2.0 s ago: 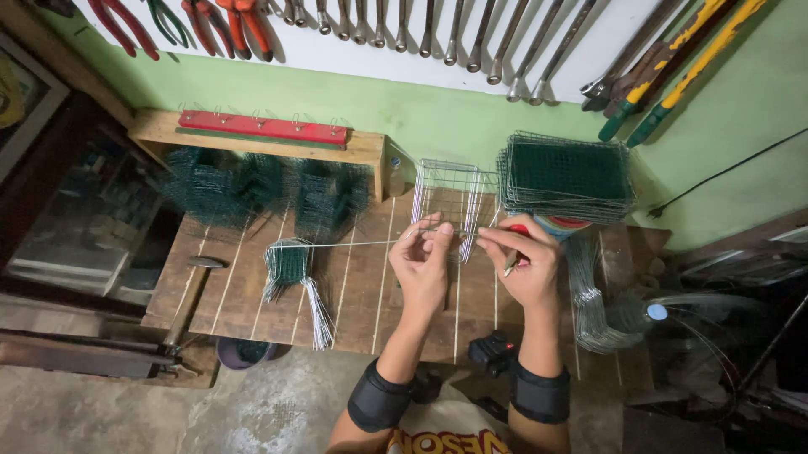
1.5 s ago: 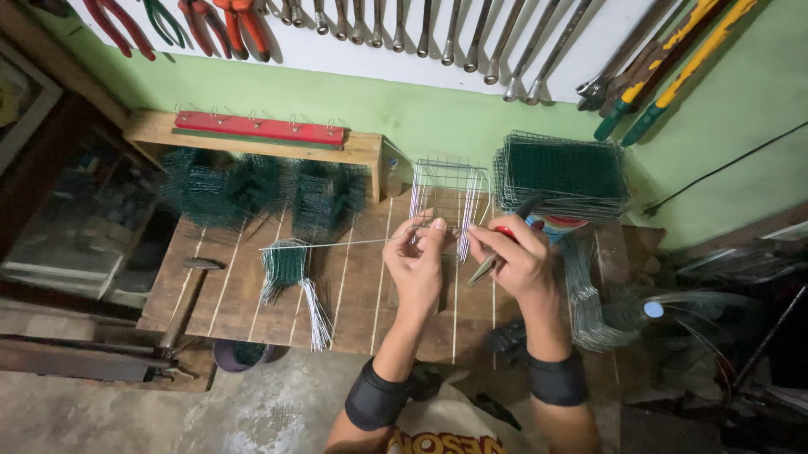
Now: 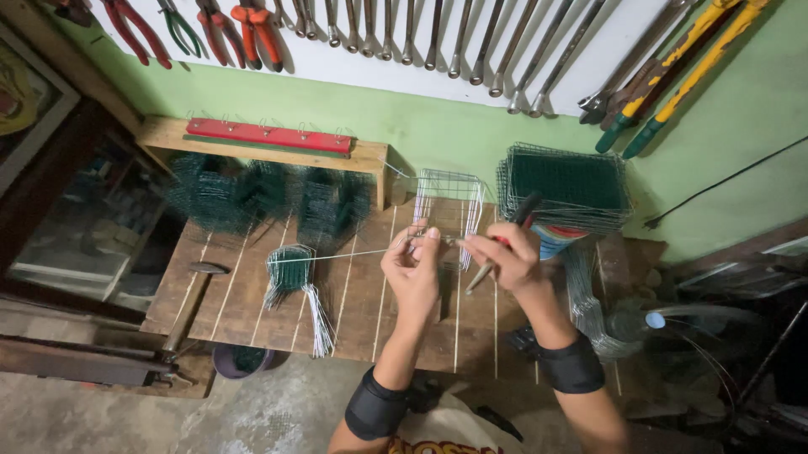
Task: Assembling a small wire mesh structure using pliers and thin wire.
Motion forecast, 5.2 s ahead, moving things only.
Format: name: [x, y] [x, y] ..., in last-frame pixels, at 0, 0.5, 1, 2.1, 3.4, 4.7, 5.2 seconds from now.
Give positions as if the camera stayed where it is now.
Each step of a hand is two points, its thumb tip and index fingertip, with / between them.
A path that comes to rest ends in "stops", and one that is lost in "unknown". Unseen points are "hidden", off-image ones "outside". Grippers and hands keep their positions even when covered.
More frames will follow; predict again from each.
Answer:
red-handled needle-nose pliers: [500, 246] [519, 221] [487, 230] [440, 231] [436, 254] [425, 275] [431, 273]
bent silver wire frame: [427, 243] [435, 231] [426, 197] [394, 193] [388, 202] [401, 204] [403, 207]
small wire mesh piece: [444, 206] [438, 208] [429, 196] [406, 190] [402, 203] [413, 207] [417, 209]
left hand: [432, 235]/[423, 225] [431, 241]/[420, 220] [424, 231]/[413, 199] [395, 231]/[383, 205] [392, 242]/[381, 227] [415, 242]/[406, 221] [418, 245]/[408, 228]
right hand: [464, 244]/[471, 236] [490, 206]/[491, 211] [465, 232]/[447, 225] [417, 229]/[412, 221] [402, 238]/[432, 217] [437, 253]/[423, 274] [439, 254]/[425, 263]

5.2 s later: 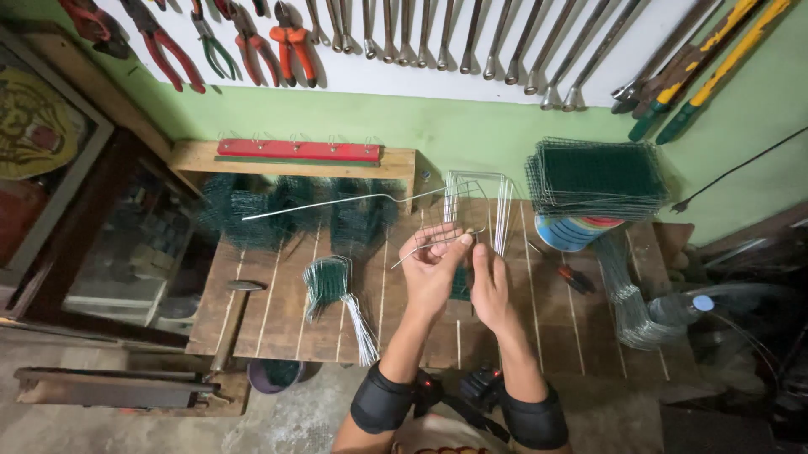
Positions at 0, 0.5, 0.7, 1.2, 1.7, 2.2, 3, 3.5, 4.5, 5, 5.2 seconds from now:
red-handled needle-nose pliers: [475, 267] [479, 265] [482, 265] [482, 267] [480, 265] [478, 255] [477, 261] [511, 227] [489, 247] [489, 250] [513, 239]
bent silver wire frame: [444, 206] [449, 208] [450, 210] [445, 226] [447, 210] [443, 200] [448, 230] [460, 210] [450, 221] [453, 219] [463, 219]
small wire mesh piece: [461, 207] [467, 206] [468, 209] [460, 226] [466, 203] [459, 196] [464, 225] [469, 208] [463, 221] [467, 218] [472, 218]
left hand: [465, 240]/[453, 225] [469, 239]/[457, 224] [472, 240]/[460, 226] [475, 236]/[465, 230] [470, 233]/[459, 221] [462, 233]/[449, 211] [465, 236]/[460, 226] [471, 248]/[465, 226] [467, 253]/[457, 238] [466, 250]/[457, 229] [474, 256]/[467, 226]
right hand: [483, 249]/[467, 258] [486, 246]/[471, 245] [489, 249]/[474, 252] [493, 237]/[479, 264] [486, 237]/[468, 259] [479, 236]/[467, 241] [484, 238]/[473, 264] [482, 245]/[494, 219] [476, 244]/[478, 243] [476, 248]/[484, 258] [484, 266]/[501, 235]

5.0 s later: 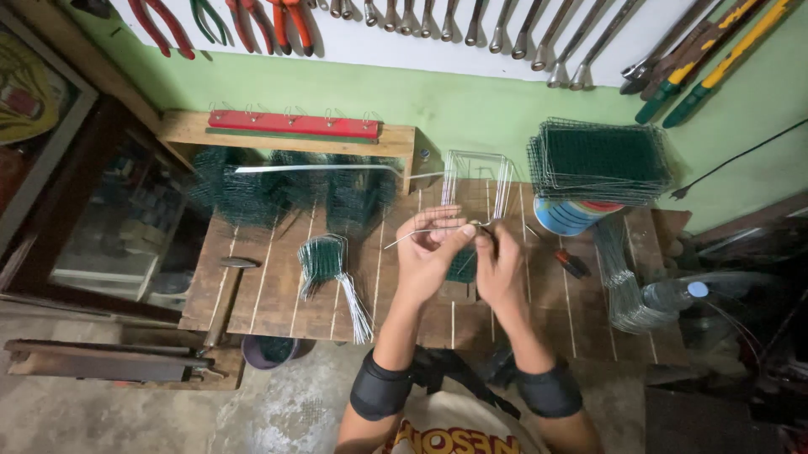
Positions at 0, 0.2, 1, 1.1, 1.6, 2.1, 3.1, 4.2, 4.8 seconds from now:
red-handled needle-nose pliers: [490, 232] [516, 221] [525, 213] [522, 213] [528, 233] [506, 255] [517, 208] [520, 206] [528, 207]
bent silver wire frame: [454, 199] [466, 199] [471, 199] [471, 199] [464, 194] [451, 188] [461, 189] [468, 190] [475, 193]
left hand: [468, 232]/[459, 209] [476, 238]/[469, 207] [476, 236]/[476, 215] [477, 236]/[477, 217] [474, 230]/[469, 212] [466, 224]/[458, 210] [466, 223]/[459, 199] [474, 225]/[472, 205] [482, 228]/[480, 214]
right hand: [478, 230]/[484, 240] [486, 248]/[504, 217] [490, 245]/[509, 214] [487, 249]/[503, 213] [505, 224]/[506, 207] [480, 245]/[484, 222] [491, 227]/[503, 203] [484, 233]/[505, 211] [492, 237]/[519, 215]

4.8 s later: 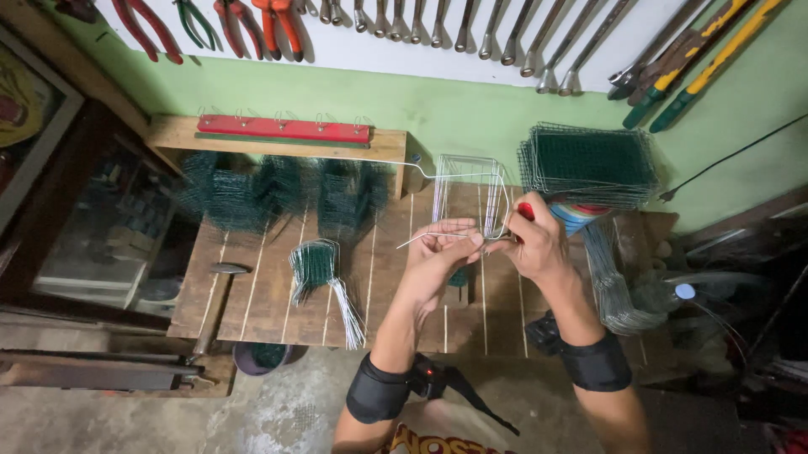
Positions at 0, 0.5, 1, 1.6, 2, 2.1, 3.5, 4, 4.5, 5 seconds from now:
red-handled needle-nose pliers: [520, 218] [508, 239] [530, 227] [533, 224] [520, 232] [523, 233] [506, 247] stops
bent silver wire frame: [467, 204] [460, 203] [476, 201] [494, 206] [490, 190] [485, 195] [454, 198] stops
small wire mesh piece: [473, 203] [468, 200] [465, 205] [485, 196] [491, 184] [485, 188] [460, 190] stops
left hand: [475, 240]/[473, 224] [475, 239]/[468, 222] [456, 231]/[429, 180] [472, 195]/[457, 159] [488, 217]/[484, 190] [472, 213]/[471, 190] [463, 227]/[451, 198] [463, 228]/[454, 197] [462, 228]/[451, 191] [460, 225]/[442, 186]
right hand: [484, 248]/[512, 225] [478, 244]/[502, 228] [535, 218]/[517, 216] [513, 212]/[509, 225] [519, 211]/[509, 208] [536, 210]/[516, 206] [494, 239]/[489, 232] [495, 240]/[490, 233] [490, 241]/[476, 225] [490, 239]/[477, 227]

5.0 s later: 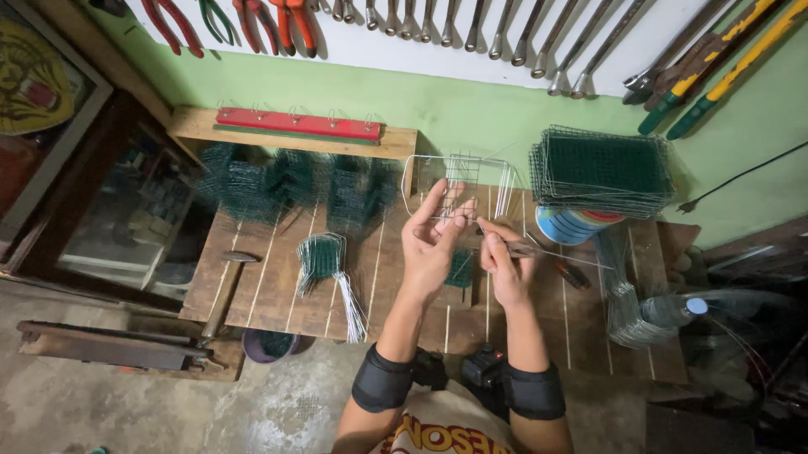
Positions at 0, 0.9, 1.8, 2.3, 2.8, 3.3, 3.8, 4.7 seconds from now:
red-handled needle-nose pliers: [508, 247] [506, 237] [509, 236] [508, 235] [509, 233] [503, 232] [476, 257] [469, 257]
bent silver wire frame: [456, 190] [451, 193] [452, 195] [458, 199] [463, 205] [466, 210] [446, 197] [446, 209]
small wire mesh piece: [462, 187] [458, 189] [464, 190] [468, 195] [474, 203] [471, 207] [459, 193] [461, 206]
left hand: [460, 219]/[445, 179] [461, 222]/[439, 183] [466, 223]/[448, 189] [469, 227]/[454, 195] [474, 228]/[467, 205] [473, 228]/[472, 208] [457, 217]/[447, 193] [458, 227]/[450, 206]
right hand: [491, 236]/[479, 223] [471, 228]/[479, 218] [482, 226]/[483, 219] [485, 227]/[484, 224] [490, 226]/[489, 223] [493, 222]/[495, 223] [489, 236]/[472, 255] [481, 229]/[462, 251]

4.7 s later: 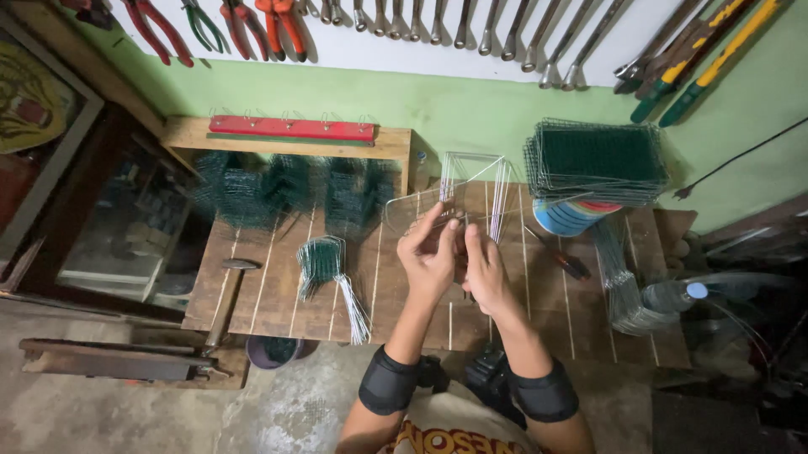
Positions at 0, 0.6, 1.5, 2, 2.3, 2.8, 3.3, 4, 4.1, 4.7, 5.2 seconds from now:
red-handled needle-nose pliers: [465, 256] [474, 262] [499, 235] [518, 217] [513, 215] [503, 231] [503, 243] [487, 253] [485, 251] [495, 247] [525, 252]
bent silver wire frame: [439, 209] [456, 216] [459, 201] [464, 198] [459, 197] [455, 199] [457, 210] [468, 220] [465, 216] [436, 196] [459, 195]
small wire mesh piece: [454, 206] [460, 214] [467, 197] [468, 193] [464, 192] [464, 195] [467, 209] [468, 219] [466, 215] [447, 191] [472, 189]
left hand: [452, 226]/[444, 205] [453, 232]/[455, 214] [467, 229]/[451, 190] [476, 234]/[458, 187] [475, 233]/[454, 187] [472, 231]/[447, 188] [475, 238]/[455, 204] [465, 238]/[467, 222] [464, 236]/[463, 218] [451, 222]/[425, 186] [480, 233]/[459, 193]
right hand: [475, 228]/[457, 250] [483, 231]/[470, 257] [483, 228]/[490, 222] [487, 234]/[504, 210] [481, 233]/[500, 210] [480, 229]/[493, 223] [491, 237]/[496, 239] [489, 238]/[482, 241] [486, 238]/[481, 241] [478, 238]/[485, 239] [515, 235]/[511, 241]

